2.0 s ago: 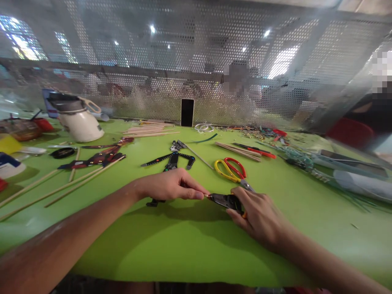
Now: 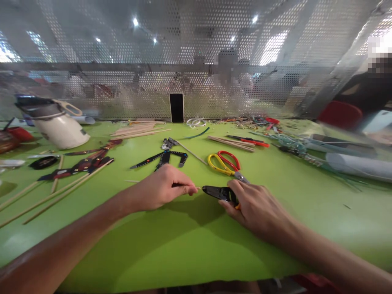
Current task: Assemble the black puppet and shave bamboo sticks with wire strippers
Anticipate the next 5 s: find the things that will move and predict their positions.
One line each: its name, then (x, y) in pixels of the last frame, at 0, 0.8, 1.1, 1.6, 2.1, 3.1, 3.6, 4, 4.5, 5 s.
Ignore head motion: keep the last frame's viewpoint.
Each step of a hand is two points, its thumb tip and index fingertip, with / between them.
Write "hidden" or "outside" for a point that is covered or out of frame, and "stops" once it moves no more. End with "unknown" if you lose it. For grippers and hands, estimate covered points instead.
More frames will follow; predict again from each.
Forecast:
black wire strippers with orange-yellow handles: (225, 194) (226, 193) (230, 196) (240, 217) (233, 264) (236, 259) (234, 286) (233, 275) (229, 289) (226, 281)
thin bamboo stick: (164, 185) (161, 182) (151, 177) (128, 214) (75, 244) (88, 275) (72, 287) outside outside outside
left hand: (195, 190)/(195, 196) (196, 189)/(197, 193) (196, 186)/(199, 182) (188, 218)/(180, 235) (167, 255)/(180, 242) (160, 280)/outside outside/(177, 277) outside outside outside/(168, 286)
right hand: (221, 199)/(228, 193) (222, 198)/(230, 195) (228, 198)/(239, 215) (236, 229)/(248, 213) (234, 266)/outside (229, 282)/(244, 253) outside outside/(245, 260) outside outside

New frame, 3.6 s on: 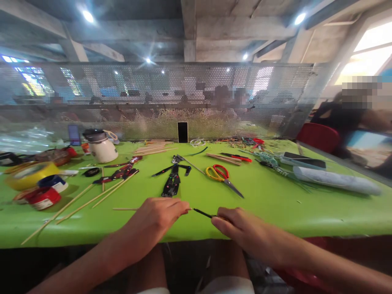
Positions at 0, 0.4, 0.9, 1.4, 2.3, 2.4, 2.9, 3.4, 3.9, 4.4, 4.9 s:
black wire strippers with orange-yellow handles: (213, 217) (215, 220) (213, 224) (212, 224) (207, 233) (208, 236) (212, 225) (210, 230) (204, 231) (211, 229) (206, 245)
thin bamboo stick: (153, 210) (157, 222) (146, 217) (144, 222) (145, 219) (143, 220) (147, 228) (143, 220) (138, 223) (143, 235) (133, 233)
left hand: (185, 214)/(189, 216) (188, 222)/(180, 239) (179, 219)/(184, 227) (180, 222)/(185, 223) (179, 225)/(178, 232) (179, 226)/(177, 232) (177, 225)/(174, 243) (175, 225)/(176, 236) (178, 227)/(178, 231) (178, 230)/(167, 252) (172, 238)/(177, 239)
right hand: (212, 218)/(223, 234) (211, 227)/(221, 214) (212, 229)/(218, 232) (210, 227)/(218, 234) (207, 229)/(222, 255) (208, 227)/(225, 257) (209, 234)/(218, 221) (206, 236)/(216, 233) (204, 231)/(218, 250) (208, 236)/(220, 225) (204, 237)/(222, 264)

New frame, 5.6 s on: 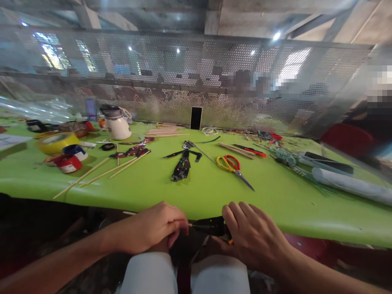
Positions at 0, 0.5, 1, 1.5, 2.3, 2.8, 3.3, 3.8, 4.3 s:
black wire strippers with orange-yellow handles: (216, 226) (213, 223) (213, 222) (217, 223) (217, 222) (224, 222) (227, 223) stops
thin bamboo stick: (157, 219) (154, 211) (148, 211) (156, 217) (151, 212) (161, 219) (161, 213) (165, 221) (158, 215)
left hand: (185, 223)/(180, 240) (182, 216)/(181, 226) (183, 219)/(185, 218) (186, 219)/(176, 234) (189, 217)/(186, 220) (192, 218)/(183, 234) (201, 217)/(194, 223) (202, 221)/(187, 245) (195, 219)/(188, 228)
right hand: (213, 233)/(227, 221) (215, 233)/(216, 228) (211, 225)/(222, 234) (215, 228)/(226, 220) (217, 224)/(226, 235) (221, 229)/(231, 221) unknown

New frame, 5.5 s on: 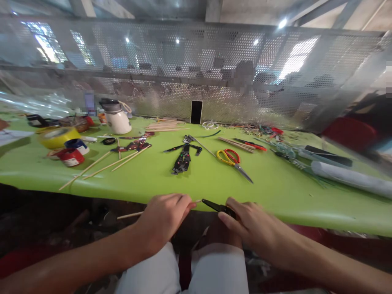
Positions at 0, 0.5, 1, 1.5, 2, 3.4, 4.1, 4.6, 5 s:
black wire strippers with orange-yellow handles: (225, 210) (228, 218) (224, 212) (231, 214) (230, 210) (218, 207) (222, 210) (220, 213) (221, 213)
thin bamboo stick: (160, 209) (169, 224) (165, 220) (170, 223) (169, 222) (155, 204) (158, 209) (153, 212) (154, 212)
left hand: (192, 205)/(185, 213) (194, 223)/(179, 244) (189, 210)/(182, 222) (193, 217)/(179, 237) (196, 212)/(187, 240) (190, 198)/(180, 206) (190, 212)/(194, 220) (187, 217)/(190, 227) (187, 218)/(193, 226)
right hand: (220, 211)/(231, 223) (222, 226)/(233, 216) (220, 215)/(229, 221) (224, 222)/(234, 214) (224, 216)/(232, 213) (216, 210)/(225, 223) (217, 218)/(230, 198) (216, 220)/(229, 205) (218, 221)/(229, 205)

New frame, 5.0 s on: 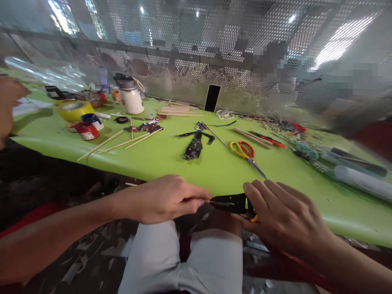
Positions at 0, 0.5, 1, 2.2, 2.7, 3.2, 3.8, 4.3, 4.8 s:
black wire strippers with orange-yellow handles: (236, 204) (236, 208) (237, 208) (236, 210) (237, 211) (230, 212) (234, 213) (235, 226) (232, 217)
thin bamboo stick: (168, 193) (165, 195) (165, 197) (163, 198) (164, 199) (156, 203) (164, 201) (169, 230) (159, 205)
left hand: (202, 203)/(207, 212) (201, 206)/(209, 215) (199, 208)/(211, 219) (199, 210)/(205, 220) (201, 208)/(186, 223) (199, 207)/(190, 207) (200, 211)/(194, 213) (205, 235)/(186, 253) (195, 212)/(187, 215)
right hand: (233, 211)/(246, 197) (233, 215)/(244, 200) (235, 216)/(245, 203) (236, 217)/(245, 206) (235, 219)/(246, 206) (231, 218)/(240, 233) (235, 222)/(243, 223) (233, 237)/(245, 219) (229, 222)/(240, 226)

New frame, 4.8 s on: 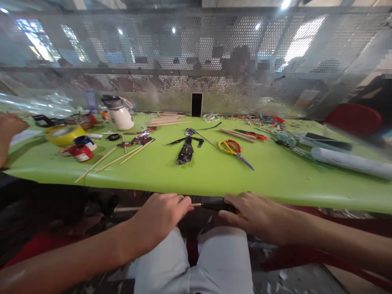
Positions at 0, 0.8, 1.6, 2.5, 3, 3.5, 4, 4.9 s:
black wire strippers with orange-yellow handles: (224, 207) hidden (229, 211) (239, 205) (217, 167) stops
thin bamboo stick: (158, 207) (153, 213) (162, 209) (163, 245) (168, 224) (154, 189) hidden hidden
left hand: (191, 207)/(184, 213) (189, 215)/(191, 210) (190, 214)/(189, 211) (195, 230)/(207, 228) (198, 204)/(202, 199) (178, 164)/(180, 165) (187, 133)/(191, 135) (214, 142)/(215, 143)

